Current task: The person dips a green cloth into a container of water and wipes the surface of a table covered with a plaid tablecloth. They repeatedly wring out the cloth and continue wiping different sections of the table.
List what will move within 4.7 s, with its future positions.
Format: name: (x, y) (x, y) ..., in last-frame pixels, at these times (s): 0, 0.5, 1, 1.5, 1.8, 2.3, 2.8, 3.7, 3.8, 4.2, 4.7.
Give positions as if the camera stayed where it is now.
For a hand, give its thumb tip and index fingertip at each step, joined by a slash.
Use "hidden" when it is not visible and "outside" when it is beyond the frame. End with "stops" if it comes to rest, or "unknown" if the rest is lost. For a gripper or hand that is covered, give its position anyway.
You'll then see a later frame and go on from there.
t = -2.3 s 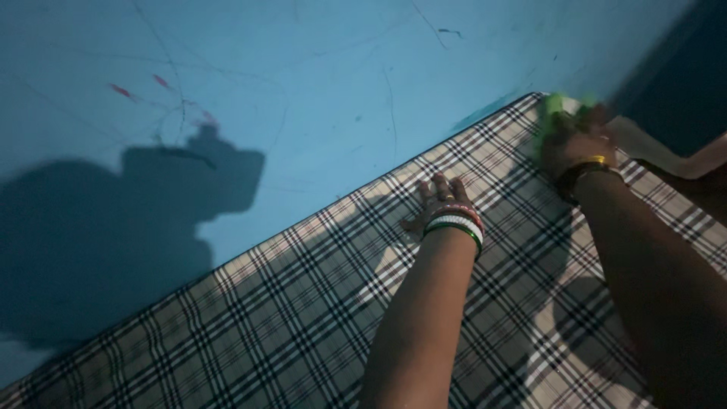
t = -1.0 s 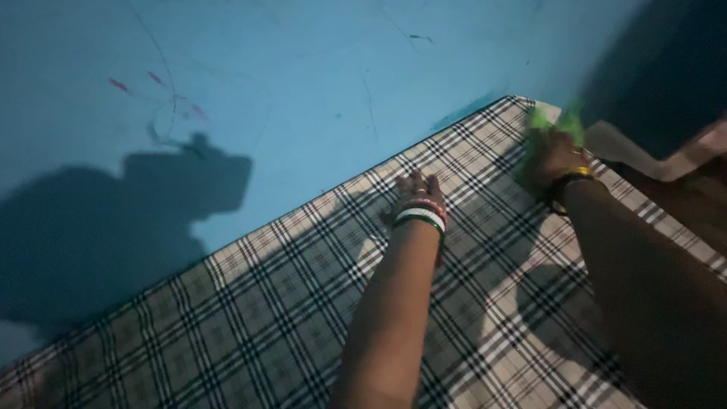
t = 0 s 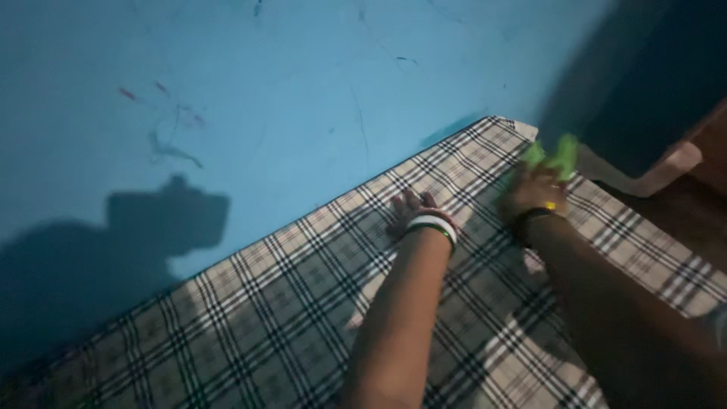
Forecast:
green cloth: (548, 161) (468, 245) (428, 201) (456, 192) (461, 188) (435, 187) (458, 222) (424, 199) (427, 199) (484, 211) (438, 203)
left hand: (449, 223)/(423, 197) (423, 262)/(410, 225) (425, 219)/(422, 197) (447, 198)/(437, 171) (463, 202)/(462, 175) (432, 203)/(426, 174) (441, 232)/(459, 209) (428, 214)/(409, 180) (444, 213)/(414, 182) (485, 241)/(490, 205) (459, 236)/(442, 202)
right hand: (514, 188)/(530, 157) (483, 227)/(471, 211) (480, 252)/(490, 248) (475, 279)/(494, 243) (485, 274)/(500, 241) (492, 270)/(511, 237) (510, 266)/(530, 234) stops

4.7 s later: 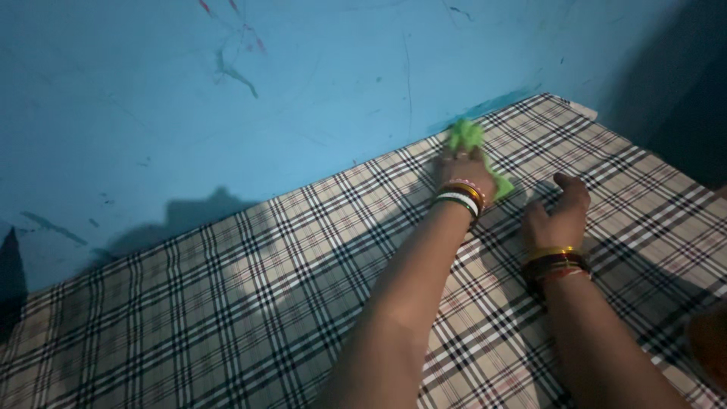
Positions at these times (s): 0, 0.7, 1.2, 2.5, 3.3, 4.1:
green cloth: (471, 148) (436, 146) (511, 165) (494, 171) (546, 126) (536, 138)
left hand: (490, 179)/(476, 149) (465, 166)/(428, 140) (493, 189)/(510, 163) (482, 227)/(456, 177) (499, 232)/(453, 178) (500, 233)/(454, 174)
right hand: (539, 202)/(560, 175) (531, 198)/(558, 175) (532, 200)/(553, 175) (480, 198)/(495, 193) (522, 147)/(541, 135) (512, 170)/(520, 152)

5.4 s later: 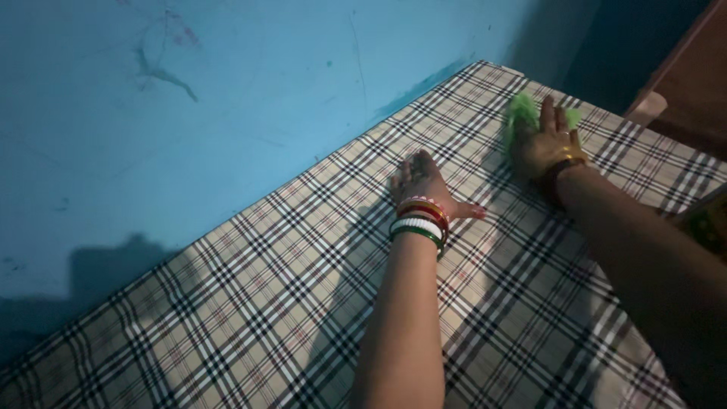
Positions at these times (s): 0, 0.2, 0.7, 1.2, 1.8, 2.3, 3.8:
green cloth: (532, 117) (482, 122) (488, 125) (440, 108) (414, 113) (426, 127) (458, 141)
left hand: (487, 214)/(419, 150) (480, 200)/(416, 149) (426, 181)/(402, 152) (424, 189)/(400, 151) (426, 189)/(399, 156) (430, 190)/(399, 152) (435, 177)/(403, 151)
right hand: (511, 138)/(518, 115) (470, 165)/(462, 133) (476, 154)/(469, 132) (442, 137)/(439, 124) (410, 136)/(400, 125) (431, 159)/(420, 143) (453, 171)/(458, 141)

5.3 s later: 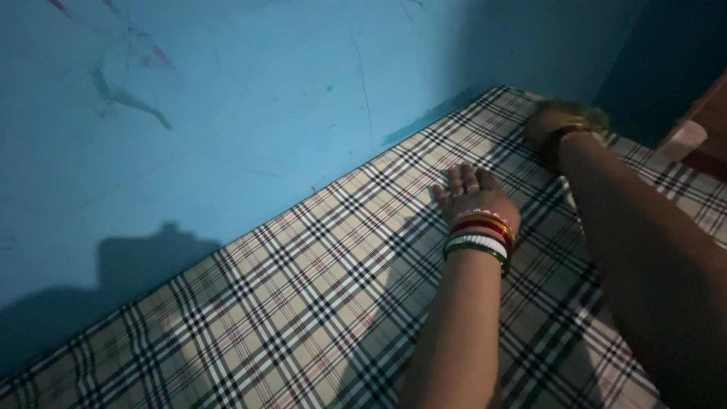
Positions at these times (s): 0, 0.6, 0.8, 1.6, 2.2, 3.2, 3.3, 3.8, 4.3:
green cloth: (570, 115) (609, 125) (577, 125) (521, 119) (594, 122) (486, 208) (505, 195) (445, 182) (409, 145)
left hand: (498, 211)/(475, 167) (504, 205)/(481, 166) (501, 207)/(478, 167) (496, 208)/(477, 167) (503, 201)/(482, 164) (464, 258)/(428, 216) (468, 256)/(428, 214) (456, 244)/(429, 226) (454, 247)/(425, 211)
right hand: (523, 129)/(533, 113) (558, 138)/(584, 125) (548, 143)/(563, 135) (506, 144)/(509, 135) (539, 133)/(562, 109) (500, 250)/(469, 212) (502, 234)/(487, 194) (457, 213)/(444, 195) (403, 183)/(392, 159)

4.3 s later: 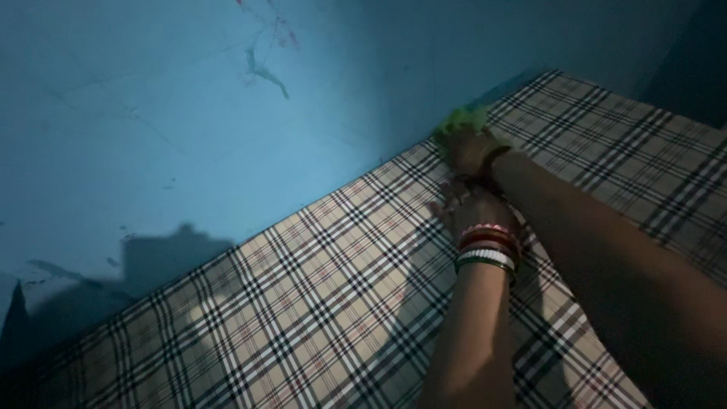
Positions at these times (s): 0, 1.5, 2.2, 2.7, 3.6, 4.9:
green cloth: (459, 126) (474, 179) (496, 175) (547, 148) (481, 142) (558, 168)
left hand: (504, 213)/(477, 183) (496, 206)/(435, 176) (488, 212)/(446, 174) (490, 222)/(468, 186) (489, 221)/(457, 177) (488, 219)/(458, 181)
right hand: (453, 161)/(442, 140) (475, 221)/(463, 185) (489, 220)/(476, 184) (515, 178)/(526, 145) (464, 176)/(458, 150) (536, 206)/(538, 172)

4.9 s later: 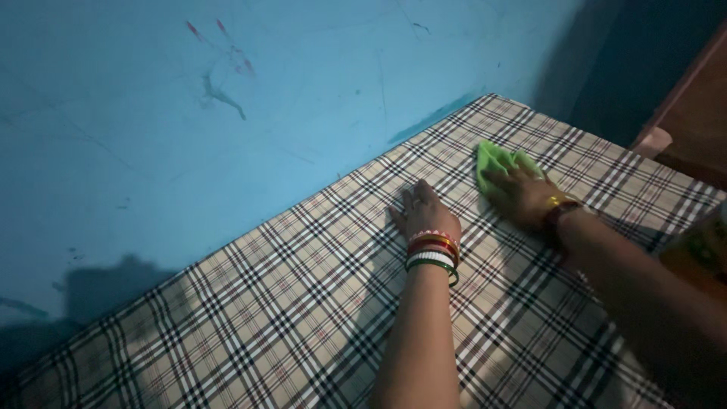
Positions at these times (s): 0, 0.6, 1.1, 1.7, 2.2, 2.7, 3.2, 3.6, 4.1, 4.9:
green cloth: (500, 167) (478, 195) (476, 212) (490, 192) (493, 192) (471, 188) (498, 177) (464, 201) (426, 169) (392, 160)
left hand: (444, 214)/(417, 182) (446, 216)/(420, 184) (445, 211)/(421, 180) (447, 211)/(423, 181) (445, 215)/(423, 180) (445, 213)/(424, 180) (446, 213)/(425, 183) (445, 216)/(422, 183) (450, 218)/(420, 180) (459, 230)/(435, 189)
right hand: (483, 200)/(484, 172) (466, 239)/(462, 205) (496, 254)/(476, 233) (472, 192)/(474, 165) (485, 193)/(490, 174) (451, 203)/(458, 176) (478, 178)/(489, 154) (453, 210)/(446, 185) (426, 186)/(421, 167) (405, 175)/(388, 157)

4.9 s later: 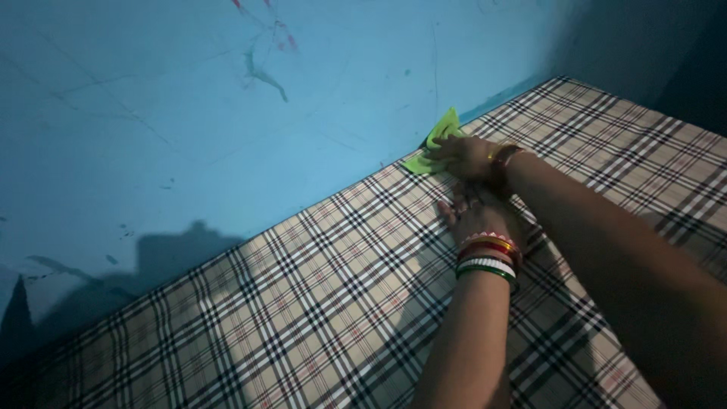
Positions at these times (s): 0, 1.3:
green cloth: (437, 149) (569, 159)
left hand: (509, 229)/(484, 183) (500, 217)/(472, 177)
right hand: (451, 166)/(433, 146) (545, 167)/(562, 138)

